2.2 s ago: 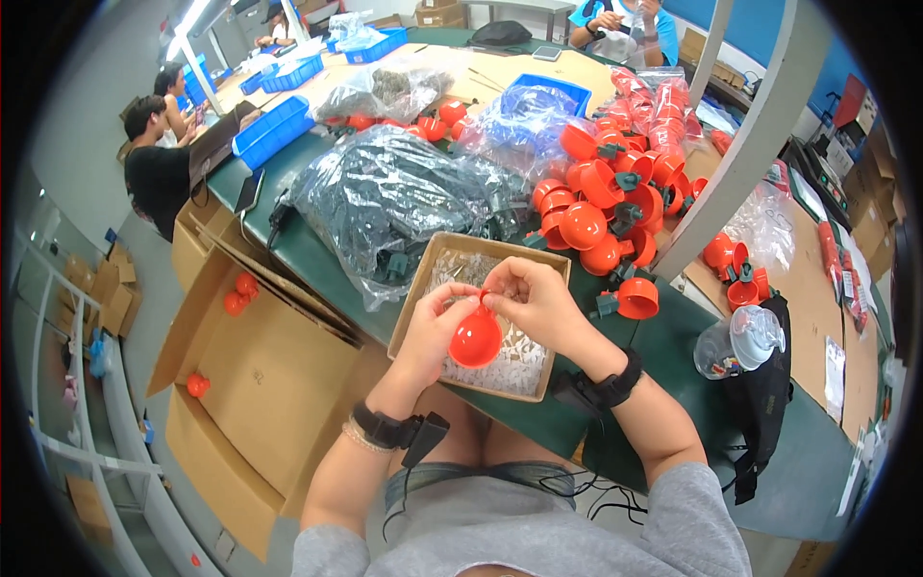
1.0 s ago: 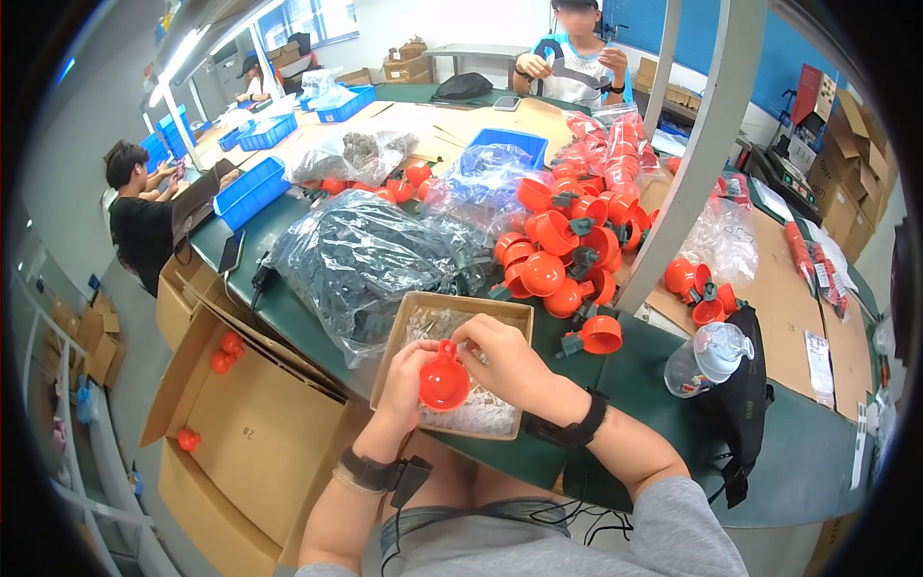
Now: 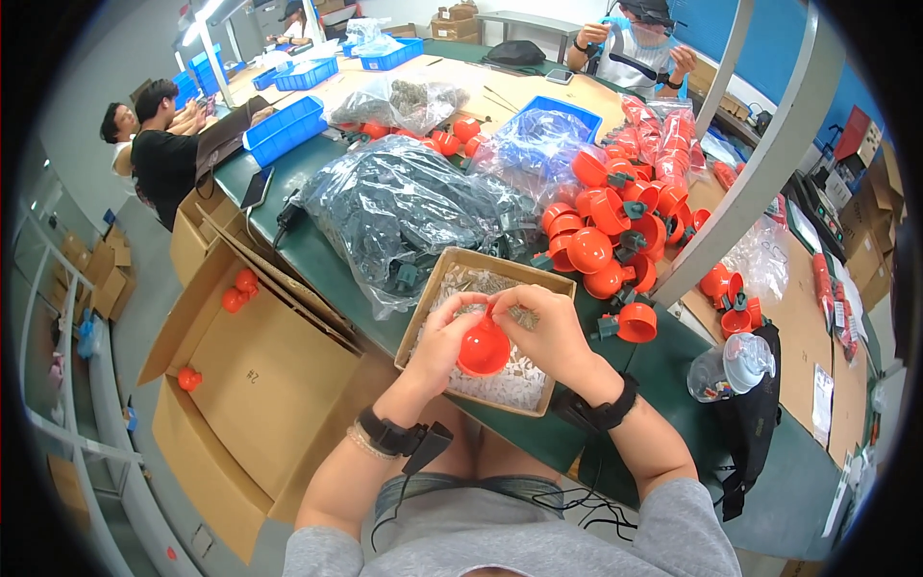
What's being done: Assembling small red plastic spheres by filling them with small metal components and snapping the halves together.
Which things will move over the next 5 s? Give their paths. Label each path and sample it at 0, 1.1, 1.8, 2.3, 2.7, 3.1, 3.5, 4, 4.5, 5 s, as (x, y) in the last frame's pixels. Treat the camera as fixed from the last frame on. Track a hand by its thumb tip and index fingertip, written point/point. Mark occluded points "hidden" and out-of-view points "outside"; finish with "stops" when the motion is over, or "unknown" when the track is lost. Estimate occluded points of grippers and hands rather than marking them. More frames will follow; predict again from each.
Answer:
red plastic hemispherical cup: (483, 348) (485, 365) (485, 359) (483, 355) (486, 352) (483, 343) (483, 344) (475, 349) (463, 341) (462, 324)
dark green plastic connector: hidden hidden (415, 243) (543, 273) (530, 301) (523, 313) (522, 316) (515, 338) (505, 332) hidden
left hand: (476, 312)/(490, 302) (487, 337)/(512, 331) (491, 331)/(516, 326) (488, 318)/(511, 317) (484, 314)/(511, 319) (473, 307)/(504, 316) (472, 307)/(500, 317) (460, 309)/(485, 320) (448, 300)/(482, 317) (492, 323)/(478, 311)
right hand: (502, 316)/(503, 308) (417, 260)/(411, 256) (410, 262)/(411, 255) (547, 289)/(550, 270) (534, 319)/(522, 288) (530, 334)/(515, 303) (528, 334)/(514, 304) (514, 355)/(494, 326) (503, 353)/(487, 323) (503, 349)/(494, 317)

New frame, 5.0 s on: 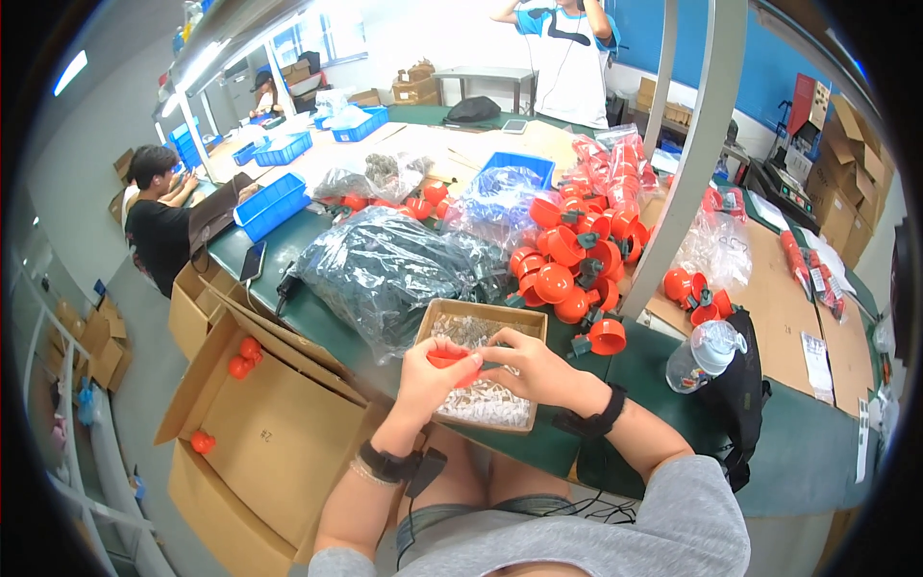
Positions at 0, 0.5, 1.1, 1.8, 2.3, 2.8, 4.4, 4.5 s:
red plastic hemispherical cup: (451, 364) (508, 232) hidden hidden hidden hidden hidden hidden
left hand: (477, 359)/(464, 352) (424, 369)/(404, 339) (345, 371)/(353, 367) (201, 316)/(202, 307) (233, 279)/(242, 266) (221, 273)/(224, 260) (227, 374)/(210, 370) (230, 376)/(212, 374)
right hand: (489, 379)/(477, 354) (544, 248)/(532, 233) (469, 315)/(458, 293) (522, 345)/(513, 322) (608, 391)/(613, 361) (597, 417)/(612, 388) (604, 420)/(612, 385) (604, 423)/(612, 385)

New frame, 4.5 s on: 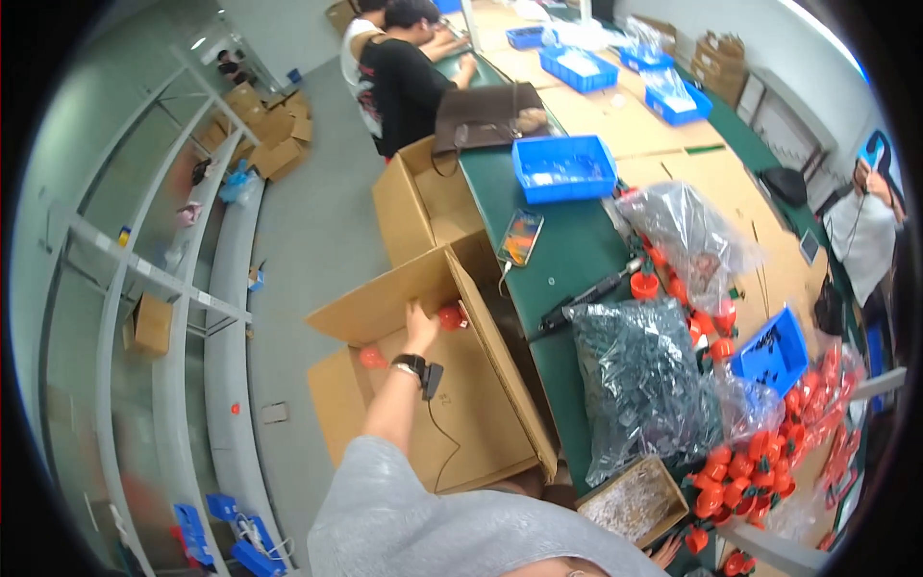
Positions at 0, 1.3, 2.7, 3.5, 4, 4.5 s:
left hand: (437, 316)/(415, 298) (606, 321)/(610, 316) (639, 405)/(647, 405) (699, 435)/(702, 414) (728, 474)/(732, 445) (732, 393)/(724, 372)
right hand: (647, 548)/(673, 535) (581, 460)/(606, 410) (635, 422)/(635, 418) (715, 374)/(704, 370) (751, 353)/(750, 350) (733, 349)/(731, 344)

